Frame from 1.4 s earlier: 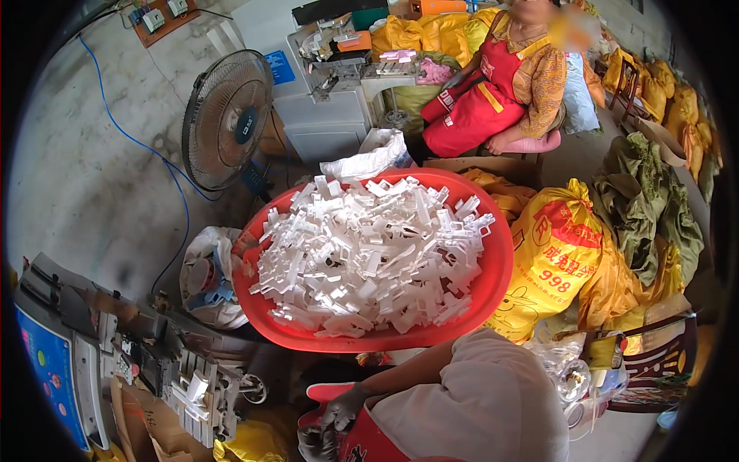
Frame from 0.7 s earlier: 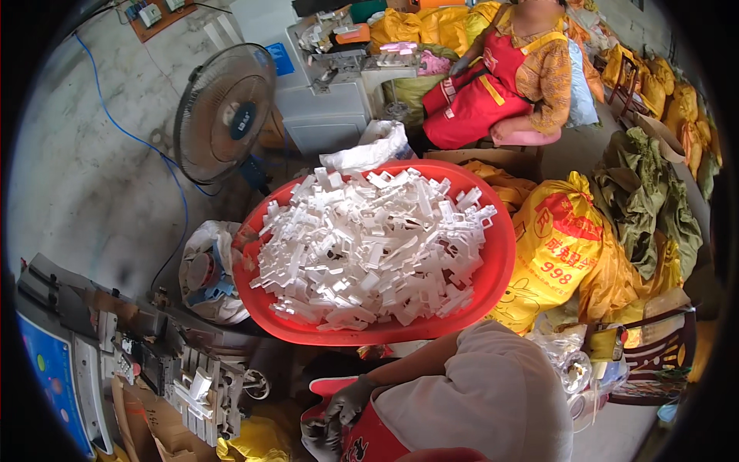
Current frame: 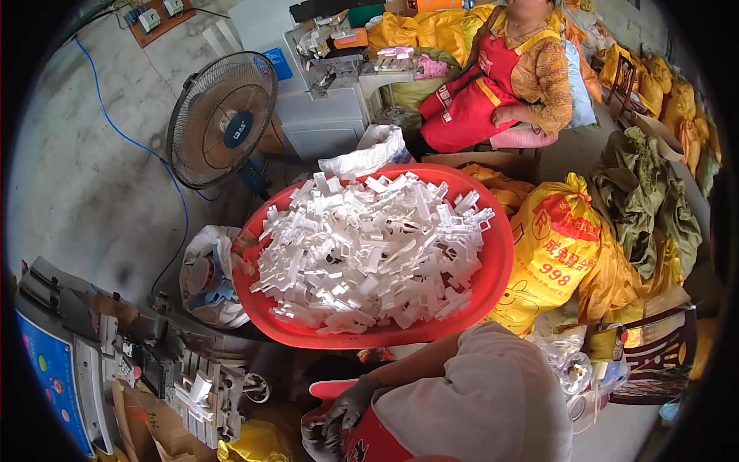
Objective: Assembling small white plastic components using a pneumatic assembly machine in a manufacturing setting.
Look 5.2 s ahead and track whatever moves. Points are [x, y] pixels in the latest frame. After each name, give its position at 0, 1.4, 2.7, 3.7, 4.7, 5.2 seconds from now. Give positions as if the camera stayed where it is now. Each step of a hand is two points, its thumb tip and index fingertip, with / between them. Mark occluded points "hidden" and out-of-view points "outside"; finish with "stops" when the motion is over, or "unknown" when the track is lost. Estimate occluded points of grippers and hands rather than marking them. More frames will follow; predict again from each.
left hand: [332, 429]/[324, 422] [333, 424]/[324, 423] [330, 426]/[324, 425] [339, 425]/[328, 428] [331, 426]/[332, 428] [335, 418]/[340, 419]
right hand: [347, 431]/[325, 434] [350, 433]/[330, 436] [343, 427]/[328, 434] [348, 425]/[335, 432] [425, 279]/[424, 270] [404, 305]/[401, 290]

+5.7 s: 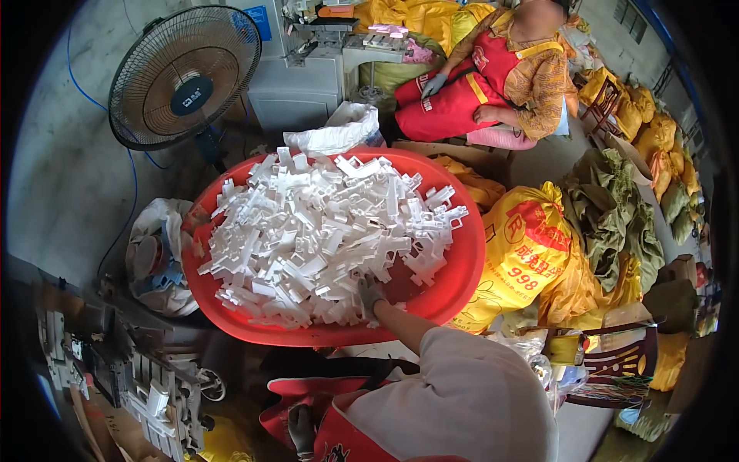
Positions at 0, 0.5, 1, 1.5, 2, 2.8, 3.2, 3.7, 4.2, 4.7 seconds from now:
white plastic toy gun: hidden hidden hidden [338, 296] [267, 361] [266, 439] [266, 397] outside outside outside
left hand: [302, 412]/[306, 409] [297, 410]/[302, 405] [287, 406]/[295, 399] [299, 416]/[302, 405] [295, 401]/[263, 386] [258, 445]/[254, 418] [243, 447]/[235, 437] [242, 458]/[237, 449] [260, 454]/[257, 445] [273, 439]/[272, 432]
right hand: [356, 280]/[362, 272] [359, 279]/[366, 274] [342, 308]/[345, 280] [350, 299]/[335, 280] [290, 361]/[264, 337] [309, 426]/[276, 426] [303, 399]/[286, 389] outside outside outside

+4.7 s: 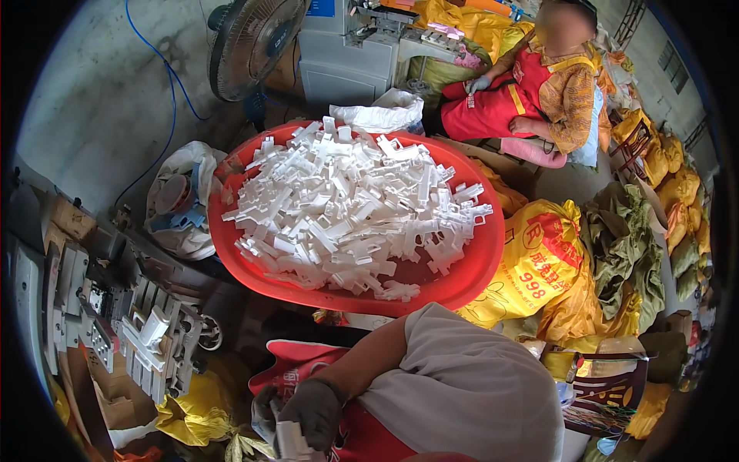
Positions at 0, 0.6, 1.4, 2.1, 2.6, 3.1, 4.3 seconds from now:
white plastic toy gun: [150, 333] [150, 333] [166, 421] outside hidden hidden hidden
white plastic toy gun: [294, 445] [251, 333] [140, 345] [147, 346] stops
left hand: [265, 399]/[265, 391] [178, 408]/[163, 401] [188, 440]/[177, 439] outside [291, 456]/[292, 455] outside [152, 370]/[136, 360]
right hand: [327, 457]/[315, 445] [291, 330]/[263, 326] [168, 321]/[146, 323] [284, 273]/[267, 264] [343, 261]/[340, 252] [312, 257]/[308, 244] [333, 245]/[322, 223]

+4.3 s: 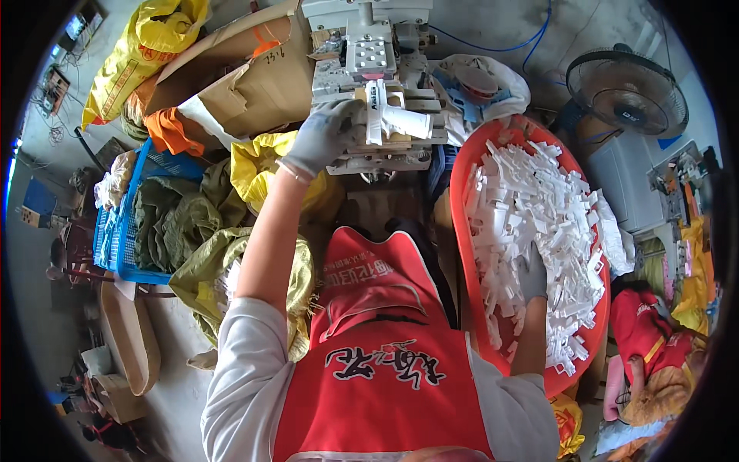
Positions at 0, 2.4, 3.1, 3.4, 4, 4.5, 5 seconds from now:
white plastic toy gun: [520, 234] [389, 122] [358, 128] [246, 220] hidden hidden hidden
white plastic toy gun: hidden [518, 245] [479, 135] [383, 111] [388, 116] stops
white plastic toy gun: hidden hidden hidden hidden hidden [501, 254] [507, 231]
left hand: [355, 126]/[356, 104] [317, 162]/[317, 144] [326, 151]/[318, 131] [236, 248]/[227, 236] [209, 274]/[207, 265] [262, 252]/[262, 244] [284, 234]/[286, 223]
right hand: [520, 259]/[533, 241] [522, 260]/[523, 252] [489, 169]/[495, 145] [416, 135]/[403, 109] [504, 227]/[511, 216] [509, 262]/[516, 253] [510, 260]/[501, 249]

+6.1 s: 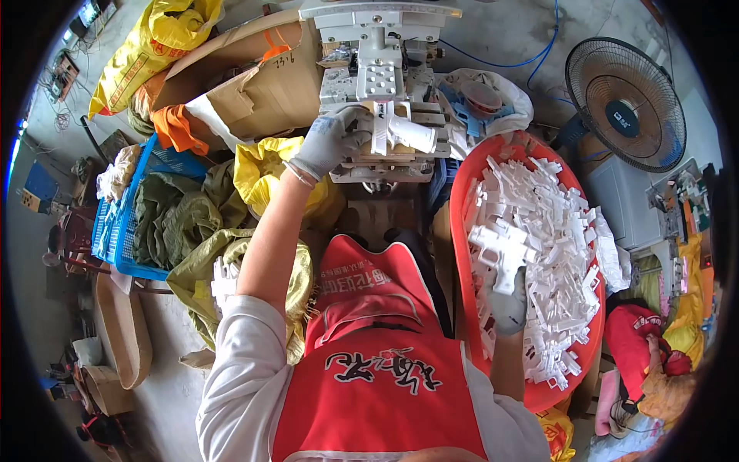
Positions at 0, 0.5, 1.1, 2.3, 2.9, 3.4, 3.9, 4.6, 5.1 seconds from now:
white plastic toy gun: [395, 129] [256, 208] [213, 295] hidden hidden hidden hidden hidden hidden
white plastic toy gun: [505, 251] [400, 119] [389, 121] [393, 129] [393, 129] [393, 129] [395, 127] [307, 146] [220, 252]
white plastic toy gun: hidden hidden hidden hidden hidden [495, 229] [526, 218] [389, 125] [394, 127]
left hand: [364, 135]/[367, 118] [242, 239]/[236, 226] [209, 311]/[202, 306] [227, 239]/[233, 228] [271, 266]/[274, 257] [303, 218]/[305, 209] [365, 133]/[371, 118] [284, 172]/[280, 160] [210, 280]/[204, 269]
right hand: [524, 269]/[512, 256] [431, 144]/[422, 118] [433, 137]/[407, 116] [507, 255]/[513, 242] [487, 248]/[496, 231] [491, 247]/[506, 225] [522, 236]/[529, 218] [420, 149]/[404, 123] [504, 233]/[506, 230]

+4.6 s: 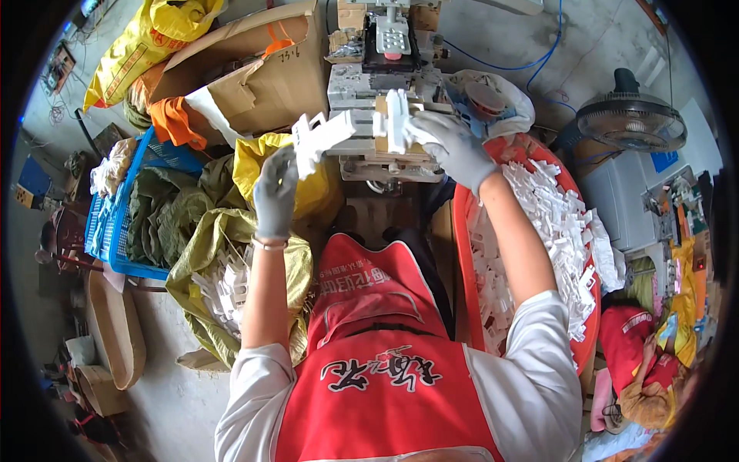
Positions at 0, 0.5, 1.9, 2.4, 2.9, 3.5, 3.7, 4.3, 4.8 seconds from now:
white plastic toy gun: [319, 139] [222, 247] hidden hidden hidden hidden hidden hidden hidden
white plastic toy gun: [402, 121] [407, 124] [407, 124] [347, 111] [269, 202] hidden hidden hidden hidden
white plastic toy gun: hidden hidden [515, 249] [447, 125] [407, 125] stops
left hand: [293, 165]/[289, 153] [211, 276]/[205, 265] [353, 147]/[356, 128] [318, 134]/[312, 119] [254, 228]/[249, 217] [209, 276]/[199, 266] [241, 257]/[236, 243] [264, 252]/[264, 243] [339, 159]/[339, 143]
right hand: [431, 147]/[416, 120] [507, 232]/[508, 229] [519, 270]/[525, 252] [473, 153]/[472, 130] [440, 146]/[432, 119] [505, 296]/[510, 283] [492, 288]/[496, 275] [492, 260]/[511, 246] [513, 266]/[522, 256]

